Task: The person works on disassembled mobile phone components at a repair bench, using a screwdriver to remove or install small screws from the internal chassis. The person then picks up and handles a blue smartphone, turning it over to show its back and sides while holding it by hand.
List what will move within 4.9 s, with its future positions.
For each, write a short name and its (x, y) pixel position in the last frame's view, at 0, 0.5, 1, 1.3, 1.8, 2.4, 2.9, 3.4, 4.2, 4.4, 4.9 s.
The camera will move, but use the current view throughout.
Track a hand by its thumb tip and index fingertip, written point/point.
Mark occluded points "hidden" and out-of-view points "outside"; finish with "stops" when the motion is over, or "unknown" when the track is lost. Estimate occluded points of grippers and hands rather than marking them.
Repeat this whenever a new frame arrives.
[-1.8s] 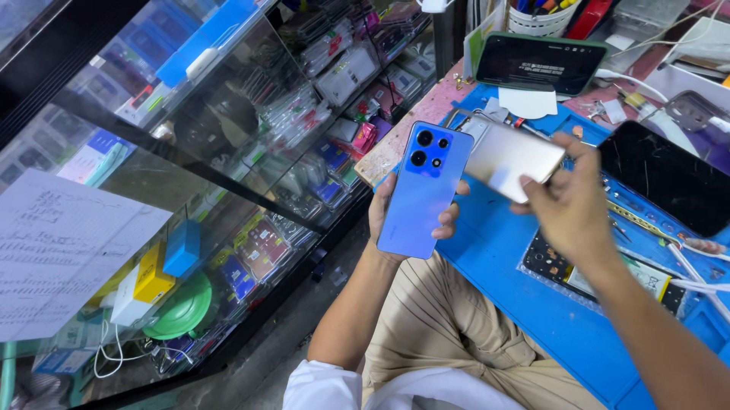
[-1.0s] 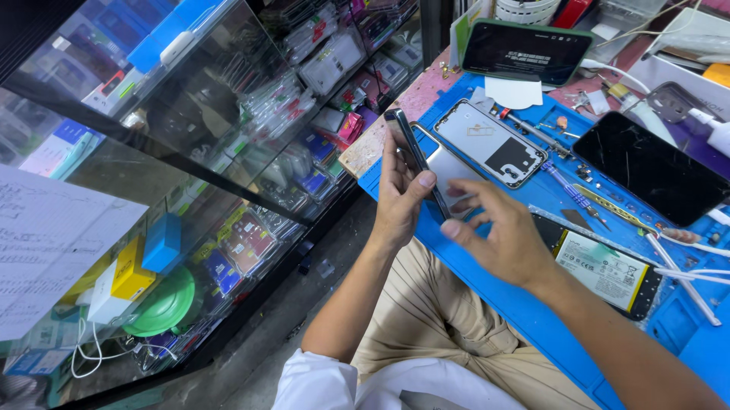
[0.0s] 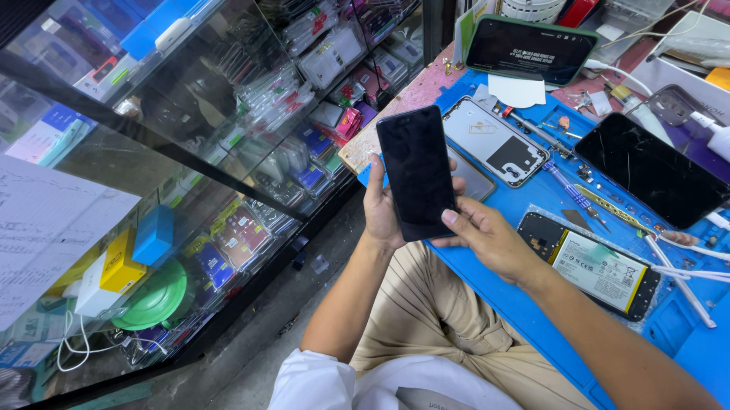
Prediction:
blue smartphone: (417, 173) (405, 181) (416, 164) (414, 183) (439, 222) (436, 232) (450, 227) (452, 227) (462, 226) stops
left hand: (369, 157)/(440, 149) (368, 156)/(431, 141) (374, 150)/(419, 138) (399, 180)/(425, 134) (432, 224)/(463, 177) (448, 230)/(457, 175) (460, 233)/(463, 181) (466, 232)/(464, 180) (482, 233)/(463, 173) (481, 231)/(461, 172) (477, 229)/(463, 174)
right hand: (448, 212)/(428, 206) (428, 234)/(421, 222) (439, 217)/(442, 201) (422, 250)/(433, 210) (469, 203)/(481, 154) (471, 191)/(469, 162) (476, 191)/(476, 165) (481, 191)/(484, 168) (501, 185)/(502, 168) stops

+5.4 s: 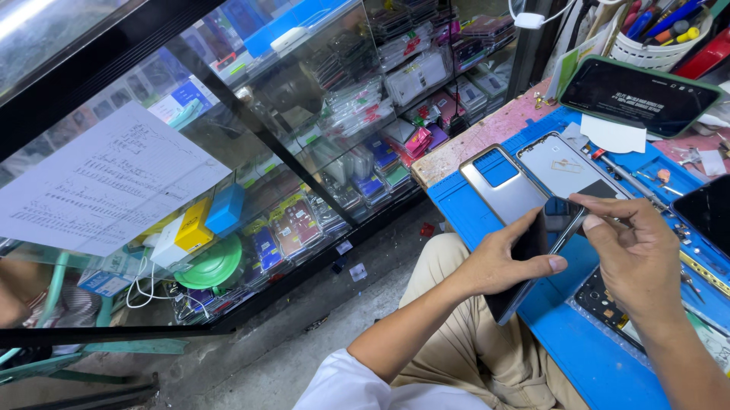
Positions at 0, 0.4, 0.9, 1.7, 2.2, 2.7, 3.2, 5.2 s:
blue smartphone: (535, 259) (535, 259) (534, 257) (530, 246) (524, 241) stops
left hand: (559, 266)/(545, 205) (558, 266)/(545, 207) (559, 261)/(542, 205) (550, 237)/(534, 195) (535, 226)/(530, 191) (534, 228)/(528, 192) (528, 222)/(528, 194) (540, 227)/(519, 190)
right hand: (591, 220)/(592, 209) (593, 216)/(590, 208) (588, 215)/(590, 204) (557, 232)/(566, 186) (536, 257)/(545, 190) (529, 283)/(541, 185) (525, 285)/(534, 190) (505, 277)/(514, 198)

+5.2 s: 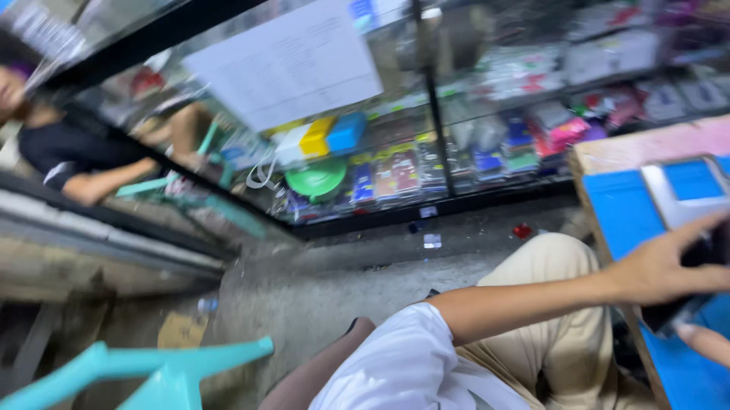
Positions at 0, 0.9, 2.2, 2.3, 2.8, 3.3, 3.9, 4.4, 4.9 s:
blue smartphone: (692, 279) (711, 274) (706, 257) (709, 257) (715, 269) outside outside outside outside
left hand: (722, 279)/(709, 227) (723, 293)/(716, 229) (721, 269)/(708, 199) (724, 265)/(714, 207) outside/(717, 204) (722, 267)/(727, 216) outside outside outside
right hand: (652, 312)/(716, 230) (681, 353)/outside (705, 344)/outside (706, 344)/outside (712, 347)/outside outside outside outside outside

